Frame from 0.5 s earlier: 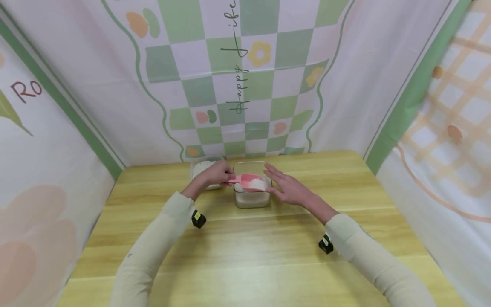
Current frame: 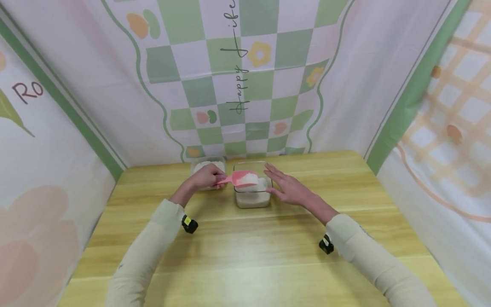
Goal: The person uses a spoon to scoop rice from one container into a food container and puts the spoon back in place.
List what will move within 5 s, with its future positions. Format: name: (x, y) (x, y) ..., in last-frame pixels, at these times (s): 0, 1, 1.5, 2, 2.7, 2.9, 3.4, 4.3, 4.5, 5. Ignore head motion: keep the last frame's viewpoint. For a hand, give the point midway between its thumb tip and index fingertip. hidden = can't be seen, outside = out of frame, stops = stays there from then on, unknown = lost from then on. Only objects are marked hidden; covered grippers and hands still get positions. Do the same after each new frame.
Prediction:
pink plastic scoop: (242, 178) (215, 169) (204, 169) (196, 168) (193, 166) (194, 166) (196, 164) (199, 162) (205, 161) (228, 165)
left hand: (235, 181) (210, 175) (199, 175) (191, 176) (189, 172) (190, 171) (193, 169) (194, 168) (196, 167) (222, 164)

